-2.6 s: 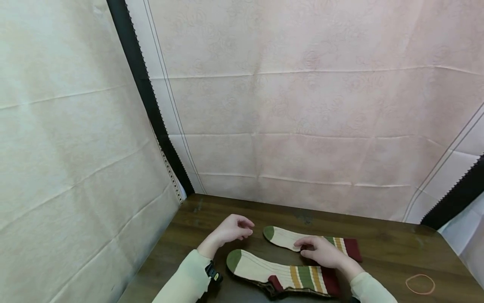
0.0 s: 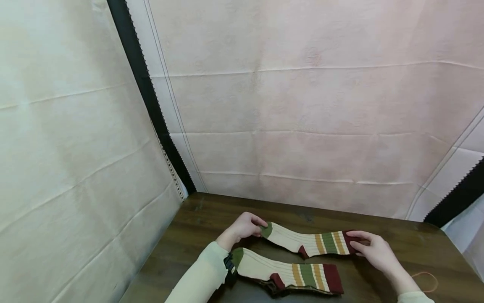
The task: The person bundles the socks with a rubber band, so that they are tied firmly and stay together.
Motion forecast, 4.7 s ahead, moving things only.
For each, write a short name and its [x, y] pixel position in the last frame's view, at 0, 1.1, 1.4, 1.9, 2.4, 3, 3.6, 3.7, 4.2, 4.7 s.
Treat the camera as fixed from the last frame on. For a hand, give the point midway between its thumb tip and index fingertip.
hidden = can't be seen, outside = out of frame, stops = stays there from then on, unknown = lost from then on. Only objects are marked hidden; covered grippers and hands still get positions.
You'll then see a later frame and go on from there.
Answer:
cream striped sock with green toe: [309, 244] [286, 262] [284, 265] [284, 267] [285, 268] [286, 269] [285, 270] [285, 271] [298, 266] [311, 263]
stack of patterned socks: [285, 277] [285, 277] [285, 277] [285, 277] [285, 277] [285, 277] [285, 287] [285, 288] [302, 282] [312, 273]
left hand: [262, 230] [234, 240] [232, 245] [232, 253] [230, 258] [232, 259] [232, 254] [235, 249] [299, 265] [309, 277]
right hand: [346, 238] [332, 258] [330, 265] [329, 268] [330, 267] [330, 273] [324, 268] [323, 266] [322, 251] [321, 247]

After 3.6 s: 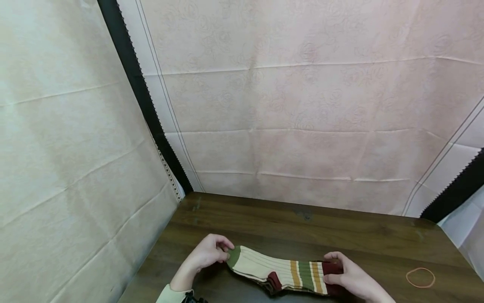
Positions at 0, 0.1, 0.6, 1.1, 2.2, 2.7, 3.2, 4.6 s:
cream striped sock with green toe: [282, 271] [282, 271] [296, 264] [308, 262] [306, 257] stops
stack of patterned socks: [282, 289] [282, 289] [299, 282] [309, 274] [306, 265] [305, 265] stops
orange rubber band: [420, 278] [420, 278] [420, 278] [420, 278] hidden hidden hidden [318, 257]
left hand: [230, 254] [232, 249] [297, 265] [307, 275] [302, 266] stops
right hand: [322, 267] [321, 265] [320, 250] [319, 246] [389, 267] unknown

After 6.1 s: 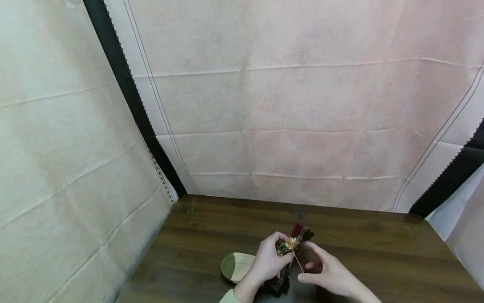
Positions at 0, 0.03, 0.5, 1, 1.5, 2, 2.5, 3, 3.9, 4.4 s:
cream striped sock with green toe: [287, 245] [287, 245] [281, 247] [278, 243] [270, 236] [294, 259] stops
stack of patterned socks: [287, 266] [286, 267] [286, 269] [286, 267] [282, 259] [294, 270] [292, 274] stops
orange rubber band: [298, 261] [298, 262] [293, 270] [295, 257] [297, 245] [316, 265] [320, 268] [319, 266] [305, 259] [304, 262]
left hand: [291, 248] [291, 249] [288, 249] [284, 242] [278, 236] [297, 265] [285, 267] stops

